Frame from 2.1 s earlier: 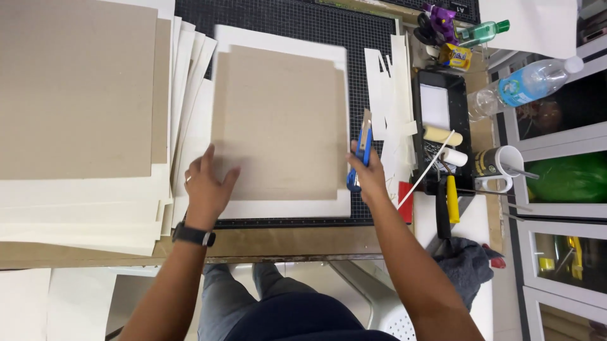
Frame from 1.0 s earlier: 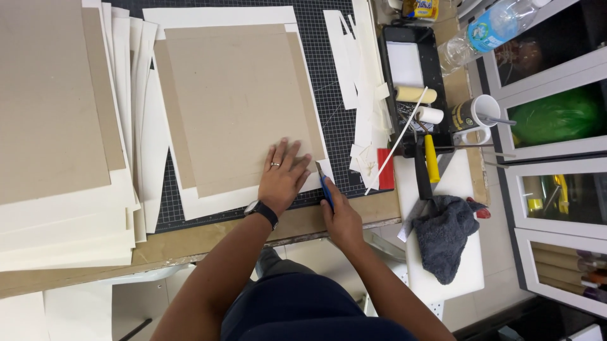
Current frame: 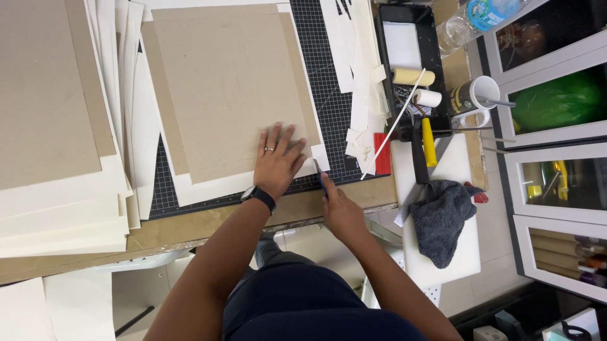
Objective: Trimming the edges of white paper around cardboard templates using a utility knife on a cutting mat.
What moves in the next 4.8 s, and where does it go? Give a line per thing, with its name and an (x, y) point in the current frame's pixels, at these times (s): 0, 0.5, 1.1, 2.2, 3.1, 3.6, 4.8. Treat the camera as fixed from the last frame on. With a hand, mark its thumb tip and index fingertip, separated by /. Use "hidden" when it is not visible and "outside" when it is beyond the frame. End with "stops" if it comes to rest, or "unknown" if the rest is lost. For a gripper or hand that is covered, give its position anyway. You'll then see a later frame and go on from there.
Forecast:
blue utility knife: (322, 180) (336, 197) (357, 176) (354, 36) outside (301, 32) (300, 37)
small white paper corner piece: hidden (326, 163) (357, 136) hidden hidden hidden hidden
wide white paper strip: (337, 45) (337, 45) (337, 45) (340, 13) (341, 33) stops
long thin white paper strip: (394, 124) (394, 124) (394, 124) (393, 49) hidden hidden hidden
left hand: (306, 156)/(305, 140) (305, 156)/(305, 140) (303, 156)/(303, 140) (285, 60)/(286, 42) (286, 53)/(286, 32) (289, 58)/(286, 40) (290, 58)/(285, 43)
right hand: (325, 198)/(324, 176) (338, 212)/(336, 187) (354, 191)/(361, 168) (345, 42)/(363, 22) outside (299, 42)/(304, 20) (303, 54)/(301, 36)

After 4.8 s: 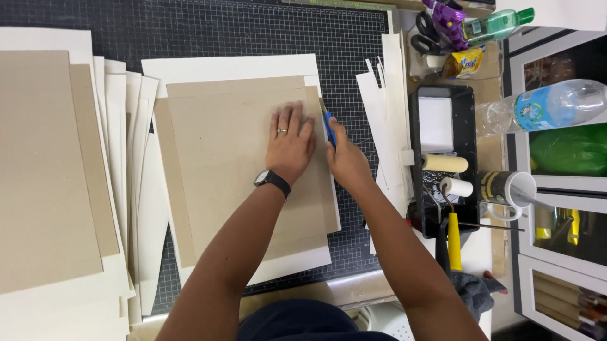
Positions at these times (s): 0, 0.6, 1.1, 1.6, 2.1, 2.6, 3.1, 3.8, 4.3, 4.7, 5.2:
blue utility knife: (329, 126) (333, 155) (337, 179) (339, 192) (339, 193) (343, 217) (345, 234) (349, 262) (357, 220) (357, 190) (357, 180)
left hand: (314, 135)/(311, 118) (317, 134)/(311, 116) (317, 134)/(311, 117) (317, 133)/(312, 116) (326, 202)/(319, 180) stops
right hand: (331, 145)/(331, 124) (334, 173)/(335, 152) (339, 197)/(339, 177) (339, 213)/(343, 188) (340, 214)/(341, 191) (343, 235)/(344, 213) (345, 254)/(347, 233) (351, 284)/(352, 260) (354, 237)/(360, 211) (352, 208)/(356, 186) (353, 197)/(360, 174)

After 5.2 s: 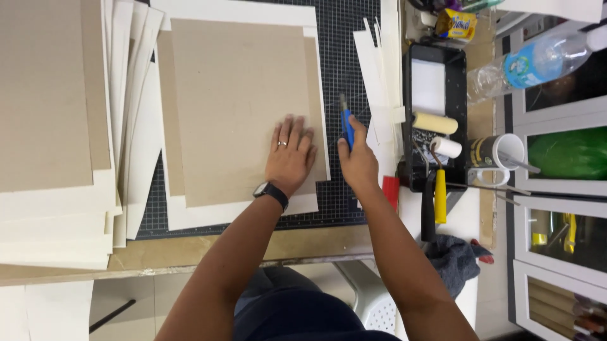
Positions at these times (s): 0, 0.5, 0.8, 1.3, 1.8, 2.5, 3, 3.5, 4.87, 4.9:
blue utility knife: (347, 126) (324, 67) (322, 69) (323, 95) (328, 136) (352, 164) (355, 173) (329, 178) (258, 227) (258, 227)
cardboard template on white paper: (242, 114) (242, 114) (242, 114) (242, 114) (242, 114) (242, 114) (242, 114) (242, 114) (254, 110) (254, 110)
narrow white paper edge sliver: hidden hidden hidden hidden hidden (324, 129) (366, 135) (366, 135) hidden hidden
left hand: (315, 151)/(311, 132) (315, 152)/(310, 133) (316, 150)/(310, 133) (315, 150)/(310, 132) (315, 152)/(309, 134) (315, 151)/(309, 134) (303, 159)/(301, 146) (240, 207)/(218, 191) (251, 169)/(251, 145) (250, 169)/(251, 145)
right hand: (342, 142)/(350, 121) (323, 81)/(328, 62) (322, 83)/(325, 64) (324, 114)/(326, 95) (328, 154)/(329, 134) (344, 177)/(353, 155) (349, 186)/(358, 164) (324, 188)/(334, 165) (254, 240)/(258, 213) (255, 240)/(258, 213)

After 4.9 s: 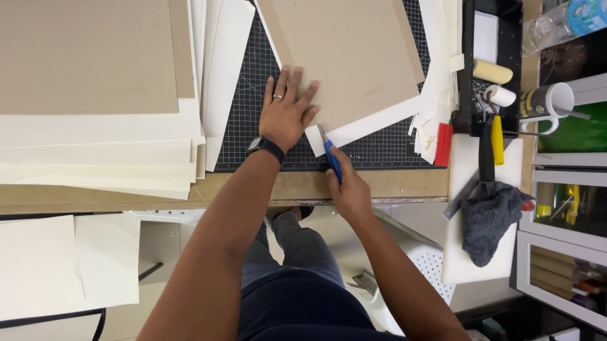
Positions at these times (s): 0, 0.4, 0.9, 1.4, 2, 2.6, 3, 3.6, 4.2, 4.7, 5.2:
blue utility knife: (333, 159) (331, 157) (330, 147) (334, 155) (337, 161) (331, 151) (335, 154) (347, 187) (377, 130) (399, 143) (422, 149)
cardboard template on white paper: (334, 36) (334, 36) (334, 36) (334, 36) (334, 36) (334, 36) (334, 36) (334, 36) (336, 30) (279, 15) (292, 33)
small white paper corner piece: hidden hidden hidden hidden hidden hidden hidden (316, 140) (316, 138) (341, 140) (380, 131)
left hand: (319, 106)/(318, 83) (318, 106)/(317, 84) (318, 106)/(318, 83) (318, 106)/(318, 82) (318, 106)/(318, 81) (317, 106)/(317, 83) (318, 106)/(318, 82) (318, 106)/(317, 83) (297, 29)/(263, 29) (284, 48)/(272, 52) (301, 121)/(306, 128)
right hand: (330, 171)/(333, 145) (329, 171)/(332, 146) (331, 170)/(331, 144) (335, 178)/(335, 153) (335, 177)/(339, 153) (331, 176)/(333, 150) (338, 180)/(336, 153) (348, 207)/(348, 182) (372, 140)/(386, 118) (402, 143)/(414, 125) (425, 145)/(433, 133)

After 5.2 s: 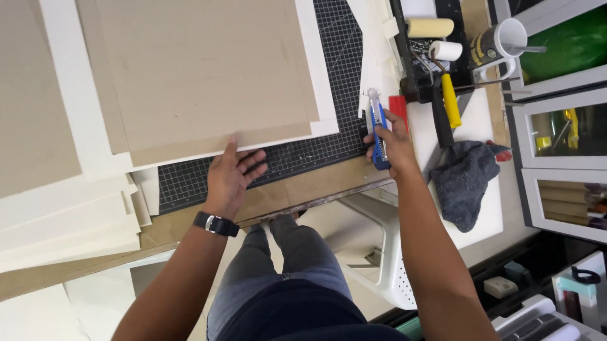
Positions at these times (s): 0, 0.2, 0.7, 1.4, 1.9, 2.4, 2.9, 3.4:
blue utility knife: (377, 133) (383, 135) (363, 168) (336, 157) (322, 154) (322, 151) (322, 156) (325, 170)
left hand: (234, 143)/(246, 145) (286, 162)/(288, 158) (343, 127)/(338, 124) (308, 157)/(306, 155) (302, 127)/(298, 114) (307, 132)/(299, 116) stops
right hand: (378, 129)/(385, 112) (380, 140)/(389, 119) (367, 180)/(362, 149) (334, 173)/(340, 142) (324, 171)/(329, 142) (321, 170)/(323, 143) (323, 173)/(322, 148) (323, 186)/(326, 158)

